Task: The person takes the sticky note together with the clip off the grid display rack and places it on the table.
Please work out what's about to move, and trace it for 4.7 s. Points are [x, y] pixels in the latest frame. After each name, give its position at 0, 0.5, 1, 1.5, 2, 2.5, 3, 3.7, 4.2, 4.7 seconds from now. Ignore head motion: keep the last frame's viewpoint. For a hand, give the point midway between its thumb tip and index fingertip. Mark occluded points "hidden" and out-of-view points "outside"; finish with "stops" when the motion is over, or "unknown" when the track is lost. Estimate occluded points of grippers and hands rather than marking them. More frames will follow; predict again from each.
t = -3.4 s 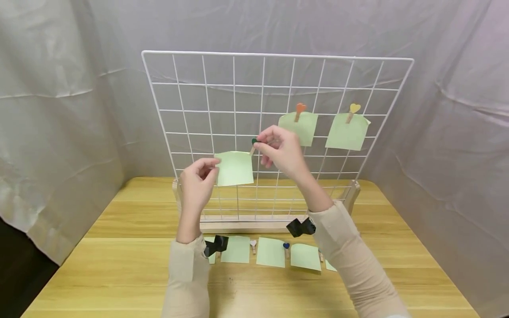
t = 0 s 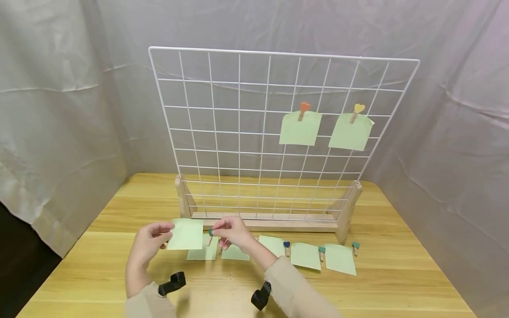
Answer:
light green sticky note: [186, 235] [176, 242] [166, 248] [163, 251] [161, 250] [165, 247] [166, 252] stops
wooden clip with dark green heart: [211, 237] [198, 250] [185, 260] [182, 256] [181, 258] stops
left hand: [174, 230] [164, 238] [155, 245] [150, 247] [150, 249] [152, 246] [151, 241] [175, 223] [195, 216] [226, 204]
right hand: [214, 232] [201, 246] [190, 256] [185, 251] [184, 254] [182, 254] [184, 251] [206, 236] [227, 223] [255, 205]

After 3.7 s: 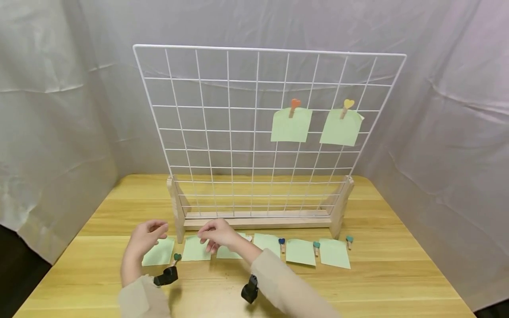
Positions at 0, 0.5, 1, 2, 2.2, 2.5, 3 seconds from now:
left hand: [169, 224] [189, 216] [219, 203] [256, 177] [260, 170] [266, 161] [270, 143]
right hand: [200, 236] [221, 222] [249, 203] [283, 165] [286, 158] [290, 148] [295, 132]

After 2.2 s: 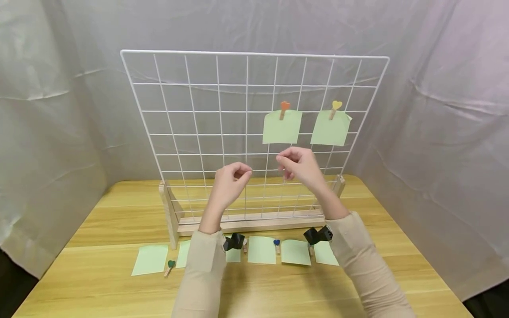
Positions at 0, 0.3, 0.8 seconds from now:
left hand: [253, 172] [258, 163] [261, 145]
right hand: [278, 160] [281, 149] [286, 134]

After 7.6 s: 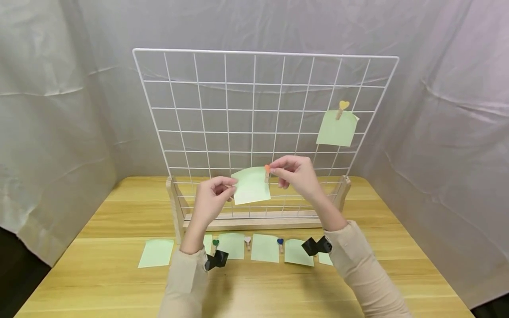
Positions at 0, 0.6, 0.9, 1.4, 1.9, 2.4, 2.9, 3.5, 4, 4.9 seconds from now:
light green sticky note: [251, 185] [243, 203] [238, 211] [230, 224] [222, 241] [209, 253] [199, 271] [192, 279] [192, 281] [179, 283]
wooden clip with orange heart: [267, 172] [261, 190] [255, 201] [247, 218] [241, 237] [233, 252] [223, 264] [217, 274] stops
left hand: [237, 185] [230, 202] [226, 208] [218, 218] [210, 236] [200, 248] [190, 265] [182, 274] [180, 279] [184, 261]
right hand: [272, 169] [265, 187] [258, 197] [252, 213] [244, 232] [235, 248] [225, 259] [219, 269] [218, 271] [224, 262]

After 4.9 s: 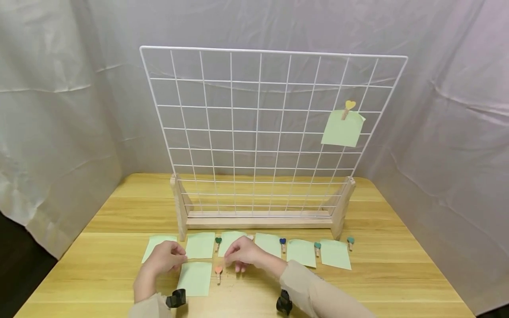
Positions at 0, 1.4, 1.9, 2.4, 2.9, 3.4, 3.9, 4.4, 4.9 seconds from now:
left hand: [187, 258] [233, 227] [243, 218] [254, 209] [263, 195] [275, 182] [285, 167] [300, 159] [309, 149]
right hand: [226, 260] [265, 225] [275, 214] [286, 199] [302, 184] [321, 169] [332, 155] [349, 137] [358, 123]

